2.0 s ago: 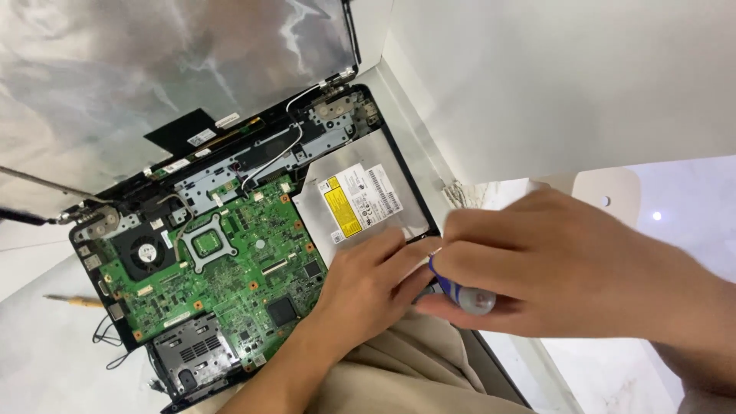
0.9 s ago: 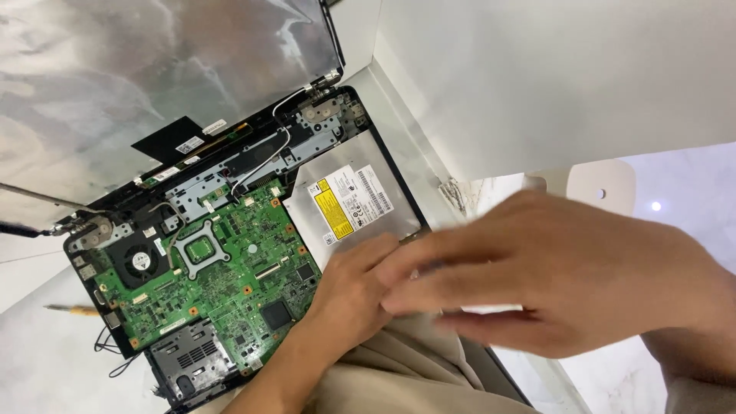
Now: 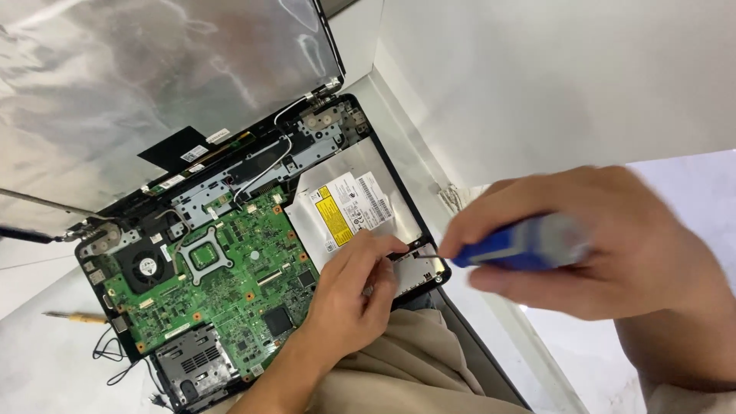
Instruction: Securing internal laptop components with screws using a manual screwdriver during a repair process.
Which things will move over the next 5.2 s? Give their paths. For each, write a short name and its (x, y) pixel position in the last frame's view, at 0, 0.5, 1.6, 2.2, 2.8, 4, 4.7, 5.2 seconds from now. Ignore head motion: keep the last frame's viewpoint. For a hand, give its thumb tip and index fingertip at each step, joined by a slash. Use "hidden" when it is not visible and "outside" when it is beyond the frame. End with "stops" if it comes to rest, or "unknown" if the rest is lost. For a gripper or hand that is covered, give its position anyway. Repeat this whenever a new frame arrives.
blue and grey screwdriver: (517, 245) (499, 238) (490, 255) (593, 258) (440, 165) hidden hidden hidden
open disassembled laptop: (244, 233) (244, 236) (237, 234) (227, 244) (303, 215) (211, 139) (258, 144) (233, 141)
left hand: (386, 272)/(407, 249) (391, 265)/(405, 246) (384, 261)/(399, 247) (400, 282)/(396, 283) (375, 299)/(378, 289) (61, 217)/(68, 219) (49, 237)/(47, 236) (96, 217)/(51, 230)
right hand: (477, 292)/(465, 245) (472, 268)/(470, 237) (455, 283)/(455, 252) (562, 274)/(566, 235) (412, 180)/(424, 160) outside outside outside

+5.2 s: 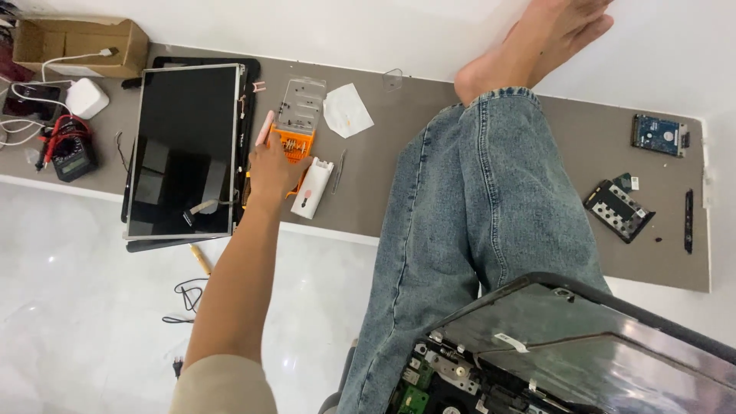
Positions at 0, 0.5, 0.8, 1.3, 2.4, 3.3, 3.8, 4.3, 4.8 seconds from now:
open disassembled laptop: (552, 362) (557, 351) (558, 348) (568, 362) (467, 355) (479, 375) (481, 385) outside outside
orange screwdriver bit case with clear lid: (294, 143) (295, 130) (296, 135) (296, 136) (135, 324) outside outside stops
left hand: (309, 159)/(274, 131) (303, 150)/(270, 117) (307, 153)/(280, 117) (310, 156)/(290, 121) (151, 338)/(163, 244) outside outside (420, 335)/(434, 290) (424, 351)/(433, 289)
right hand: outside outside outside outside outside/(601, 409) outside outside stops

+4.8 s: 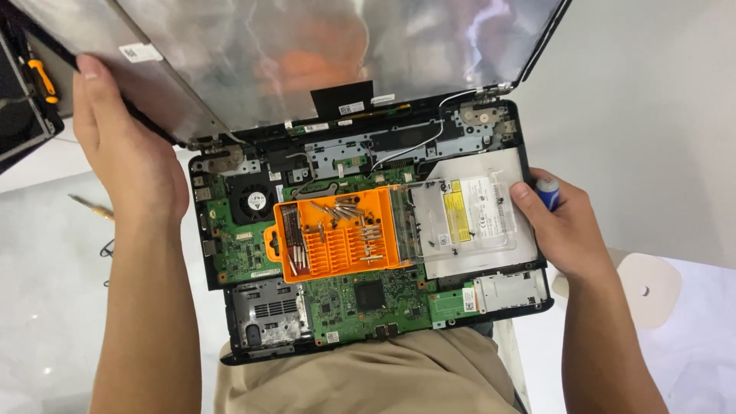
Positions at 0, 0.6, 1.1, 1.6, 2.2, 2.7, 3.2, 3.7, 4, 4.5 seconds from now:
open disassembled laptop: (357, 182) (366, 177) (371, 174) (379, 171) (371, 171) (382, 172) (370, 178) stops
left hand: (86, 75)/(121, 47) (135, 148)/(105, 133) (364, 216)/(362, 214) (369, 208)/(363, 207) (396, 199)/(399, 197) (367, 181)/(388, 171) (336, 193)/(345, 188) (324, 204)/(341, 202) (305, 209)/(312, 202) (300, 224)/(338, 217)

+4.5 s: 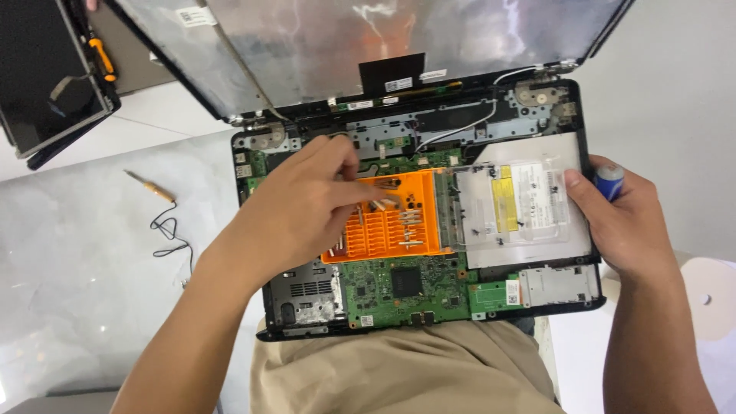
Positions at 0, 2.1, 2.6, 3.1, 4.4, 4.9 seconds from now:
blue and grey screwdriver: (608, 181) (607, 188) (605, 186) (592, 188) (597, 195) (598, 195)
open disassembled laptop: (408, 161) (422, 158) (424, 157) (414, 162) (426, 156) (426, 155)
right hand: (572, 178)/(566, 168) (567, 184)/(560, 183) (566, 185)/(562, 186) (557, 184)/(548, 183) (563, 192)/(555, 183) (563, 190)/(554, 181)

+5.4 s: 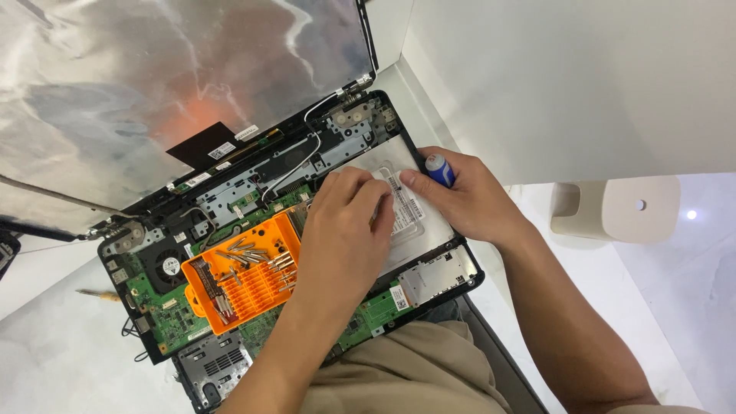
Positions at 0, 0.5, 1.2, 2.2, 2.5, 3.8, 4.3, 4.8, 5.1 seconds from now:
blue and grey screwdriver: (439, 171) (440, 174) (620, 272) (576, 298) (575, 328) (594, 295) (558, 319) (509, 291) (508, 295)
open disassembled laptop: (255, 206) (251, 211) (253, 213) (253, 213) (253, 213) (236, 215) (260, 214) stops
tiny black screw: hidden hidden hidden (397, 301) (401, 295) (436, 302) hidden hidden hidden
left hand: (387, 196)/(391, 193) (396, 294)/(397, 286) (373, 301)/(388, 303) (386, 294)/(398, 300) (389, 288)/(403, 296) (419, 313)/(427, 303) (431, 284)/(439, 270) (442, 289)/(451, 266) (442, 288)/(450, 267)
right hand: (406, 180)/(403, 171) (408, 177)/(413, 156) (722, 257)/(620, 246) (671, 319)/(586, 268) (632, 365)/(573, 303) (637, 293)/(599, 286) (506, 327)/(507, 288) (471, 287)/(498, 280) (466, 287)/(494, 281)

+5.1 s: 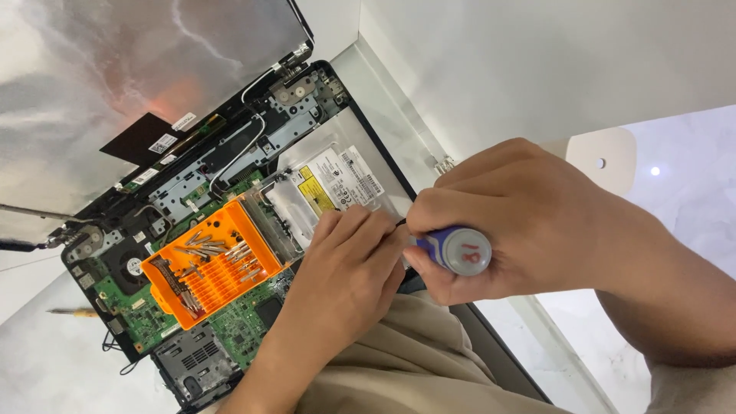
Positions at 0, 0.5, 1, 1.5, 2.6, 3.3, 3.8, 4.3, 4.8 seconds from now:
blue and grey screwdriver: (455, 250) (449, 253) (441, 256) (441, 255) (419, 271) (437, 259) (429, 255) stops
left hand: (402, 255)/(407, 232) (402, 260)/(408, 225) (399, 259)/(402, 227) (397, 263)/(404, 225) (404, 278)/(400, 230) (387, 283)/(366, 256) (379, 285)/(356, 248) (376, 279)/(352, 253) (376, 272)/(352, 251)
right hand: (414, 247)/(437, 237) (412, 249)/(427, 236) (408, 251)/(421, 237) (403, 254)/(422, 238) (438, 281)/(383, 257) (500, 302)/(466, 239) (487, 271)/(460, 223) (489, 268)/(476, 193) (506, 277)/(474, 221)

